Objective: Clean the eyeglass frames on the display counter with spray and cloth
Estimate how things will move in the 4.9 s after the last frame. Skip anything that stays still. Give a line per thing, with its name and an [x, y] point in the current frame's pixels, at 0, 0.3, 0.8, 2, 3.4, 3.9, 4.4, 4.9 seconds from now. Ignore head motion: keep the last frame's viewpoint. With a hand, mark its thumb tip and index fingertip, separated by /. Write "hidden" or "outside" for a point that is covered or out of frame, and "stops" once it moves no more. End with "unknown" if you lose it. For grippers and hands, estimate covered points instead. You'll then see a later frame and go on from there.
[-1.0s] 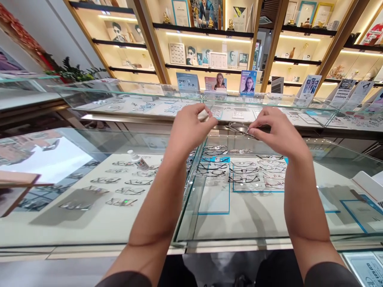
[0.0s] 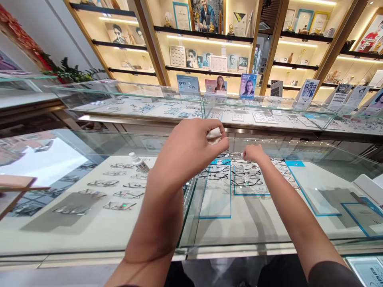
thin gold wire eyeglasses: hidden hidden hidden [226, 154] [230, 164] [234, 163] [235, 160] [236, 163]
beige cleaning cloth: [214, 134] [214, 135] [210, 135] [213, 160] [221, 167] [222, 164] [219, 160] [209, 154]
left hand: [224, 139]/[222, 146] [227, 140]/[224, 145] [226, 138]/[222, 144] [223, 143]/[220, 150] [232, 164]/[228, 164] [234, 163]/[229, 163] [228, 159]/[227, 158] [215, 150]/[214, 149]
right hand: [246, 157]/[244, 160] [245, 152]/[241, 154] [242, 149]/[242, 155] [239, 154]/[232, 149] [238, 167]/[227, 163] [235, 160]/[235, 161] [238, 160]/[241, 162] [237, 161]/[240, 164]

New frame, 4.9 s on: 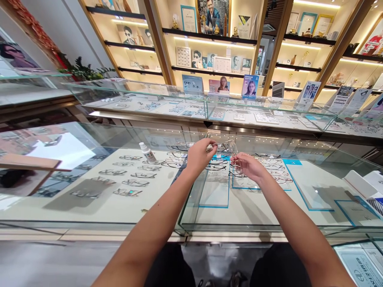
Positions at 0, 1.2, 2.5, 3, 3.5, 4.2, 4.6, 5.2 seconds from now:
thin gold wire eyeglasses: [234, 158] [257, 137] [258, 137] [257, 138] [248, 142] [235, 150] [240, 150] [244, 147]
beige cleaning cloth: [209, 147] [216, 152] [232, 204] stops
small white spray bottle: [148, 153] [148, 153] hidden [151, 135] [215, 152] [219, 155] [224, 158] [153, 142]
left hand: [215, 146]/[215, 144] [216, 152]/[222, 142] [156, 141]/[133, 135] [185, 131]/[182, 135] [208, 132]/[216, 158] [228, 149]/[220, 161] [232, 154]/[222, 161] [163, 144]/[158, 140]
right hand: [235, 155]/[238, 158] [258, 139]/[259, 142] [260, 140]/[262, 142] [259, 141]/[260, 143] [244, 148]/[246, 151] [233, 157]/[235, 160] [240, 151]/[242, 154] [243, 150]/[245, 152]

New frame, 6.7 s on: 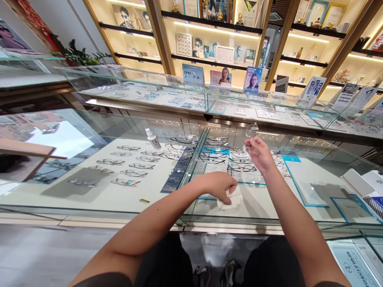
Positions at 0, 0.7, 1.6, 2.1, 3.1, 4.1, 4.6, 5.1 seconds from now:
thin gold wire eyeglasses: [251, 136] [251, 136] [240, 146] [240, 148] [237, 153] [230, 149] stops
beige cleaning cloth: [230, 199] [225, 171] [235, 157] [237, 159] [232, 157] [229, 150] stops
left hand: [228, 202]/[228, 193] [228, 159]/[226, 161] [239, 152]/[231, 152] [240, 156]/[241, 162] [244, 160]/[237, 161] unknown
right hand: [249, 140]/[252, 143] [249, 140]/[253, 143] [239, 147]/[241, 149] [239, 147]/[240, 151] [237, 147]/[238, 152] [228, 154]/[233, 159] [231, 153]/[234, 158] [234, 156]/[232, 159]

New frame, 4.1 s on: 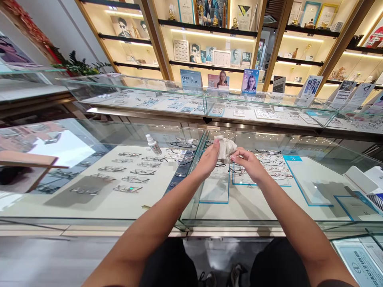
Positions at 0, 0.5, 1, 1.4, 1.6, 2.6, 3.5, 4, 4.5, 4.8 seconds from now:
thin gold wire eyeglasses: [230, 151] [231, 151] [231, 152] [230, 157] [231, 154] [240, 151] [240, 162] [238, 154] [235, 122] [236, 105]
beige cleaning cloth: [229, 153] [227, 149] [227, 150] [226, 154] [227, 150] [223, 149] [221, 160] [221, 156] [204, 130] [198, 117]
right hand: [228, 156]/[233, 161] [232, 155]/[234, 160] [234, 158]/[232, 161] [230, 162]/[228, 167] [232, 155]/[233, 161] [246, 144]/[247, 150] [243, 159]/[247, 163] [249, 150]/[247, 149] [247, 137]/[254, 120] [250, 116]/[259, 95]

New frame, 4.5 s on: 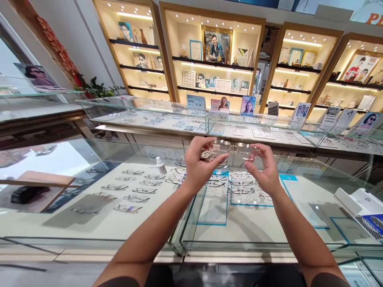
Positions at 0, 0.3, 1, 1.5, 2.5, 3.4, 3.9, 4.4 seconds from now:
thin gold wire eyeglasses: [233, 149] [235, 138] stops
beige cleaning cloth: [208, 155] [204, 147] [207, 145] [205, 145] [206, 147] [205, 145] [204, 144] [207, 147]
left hand: [230, 154]/[217, 141] [231, 140]/[214, 131] [229, 143]/[218, 129] [226, 141]/[216, 126] [228, 141]/[212, 132] [226, 140]/[214, 130] [225, 139]/[213, 130] [230, 141]/[215, 130]
right hand: [244, 162]/[249, 147] [245, 147]/[253, 130] [248, 146]/[252, 136] [249, 147]/[253, 134] [253, 142]/[256, 132] stops

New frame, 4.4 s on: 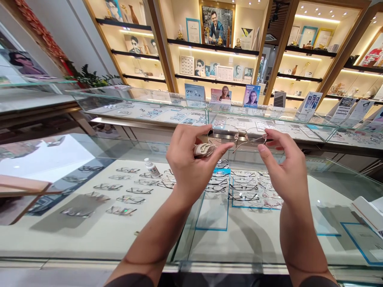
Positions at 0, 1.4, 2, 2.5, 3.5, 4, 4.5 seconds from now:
thin gold wire eyeglasses: [238, 139] [239, 129] [242, 131] [241, 130] [236, 141] [236, 139] [229, 166]
beige cleaning cloth: [203, 149] [203, 151] [204, 147] [206, 147] [204, 155] [199, 143] [224, 169]
left hand: [232, 141]/[213, 128] [230, 140]/[208, 121] [229, 140]/[208, 120] [231, 141]/[210, 119] [229, 145]/[203, 129] [216, 138]/[209, 121] [231, 146]/[246, 163]
right hand: [260, 143]/[262, 130] [272, 134]/[270, 125] [277, 135]/[274, 133] [278, 135]/[275, 134] [267, 135]/[266, 135] [274, 144]/[266, 143] [237, 164]/[229, 154]

